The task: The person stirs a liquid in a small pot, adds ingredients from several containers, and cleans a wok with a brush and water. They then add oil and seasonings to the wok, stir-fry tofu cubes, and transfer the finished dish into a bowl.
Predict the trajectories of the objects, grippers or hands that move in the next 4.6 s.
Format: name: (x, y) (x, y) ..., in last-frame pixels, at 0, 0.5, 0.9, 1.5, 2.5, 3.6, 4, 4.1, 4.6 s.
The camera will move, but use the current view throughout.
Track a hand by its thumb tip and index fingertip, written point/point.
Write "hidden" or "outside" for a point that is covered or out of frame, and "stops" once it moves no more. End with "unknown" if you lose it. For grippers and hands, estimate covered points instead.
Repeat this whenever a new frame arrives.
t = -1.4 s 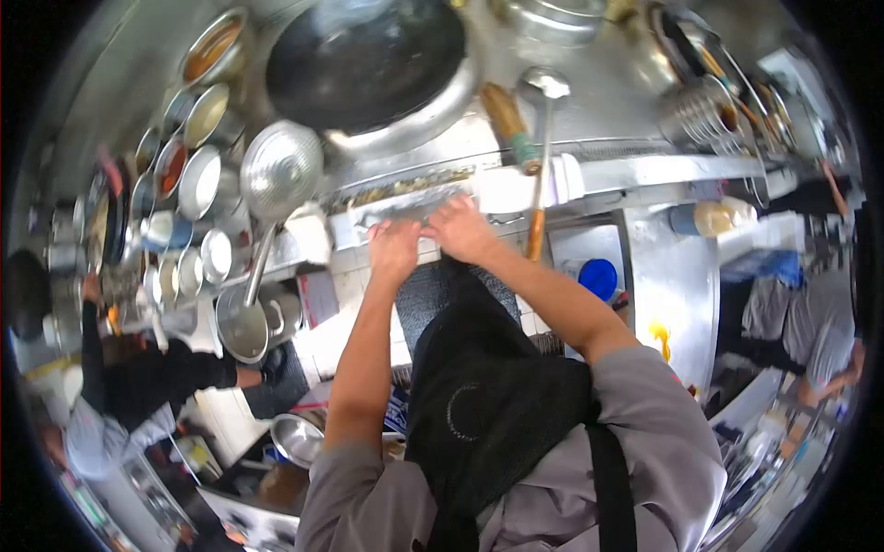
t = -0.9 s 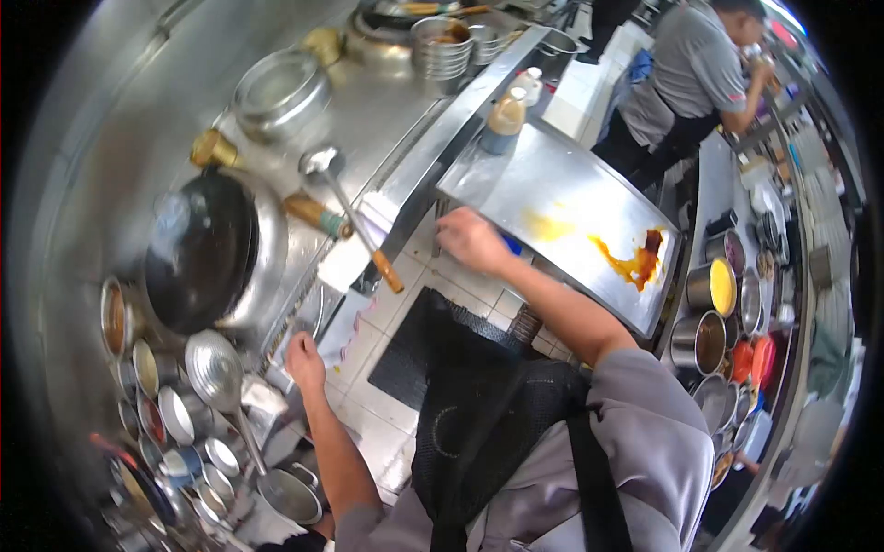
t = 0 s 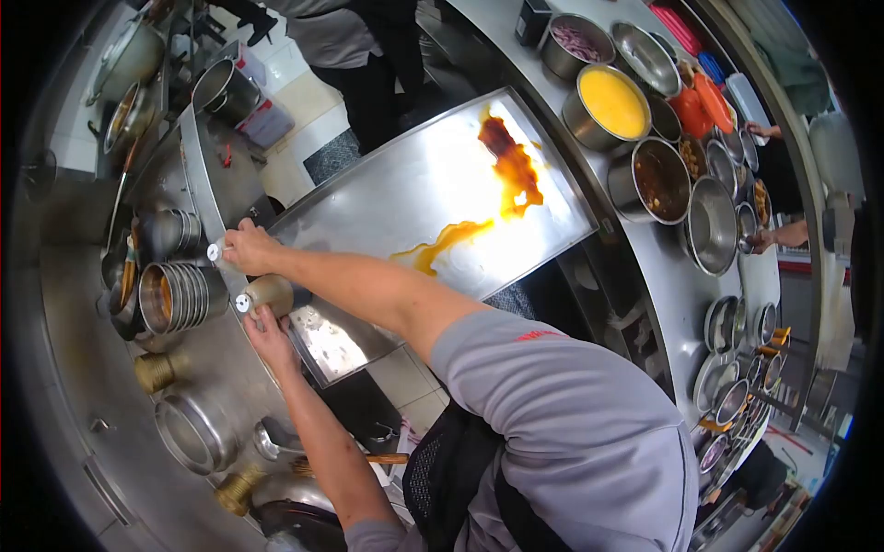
squeeze bottle of dark sauce with brown-stained body: (268, 297) (396, 411) (494, 352) hidden hidden hidden hidden hidden hidden
translucent squeeze bottle with white cap: (231, 253) (473, 346) (618, 350) (602, 296) (602, 246) (590, 204) (585, 188) (585, 188) hidden
left hand: (262, 303)/(257, 298) (371, 432)/(360, 409) (485, 344)/(483, 341) (470, 215)/(457, 212) (496, 161)/(485, 155) (505, 173)/(496, 166) (508, 172)/(499, 166) (508, 172)/(499, 167) (510, 210)/(501, 205)
right hand: (226, 253)/(230, 240) (465, 366)/(484, 338) (613, 360)/(620, 351) (613, 309)/(615, 299) (612, 256)/(608, 249) (575, 185)/(576, 166) (589, 235)/(590, 221) (587, 238)/(587, 223) (562, 280)/(564, 281)

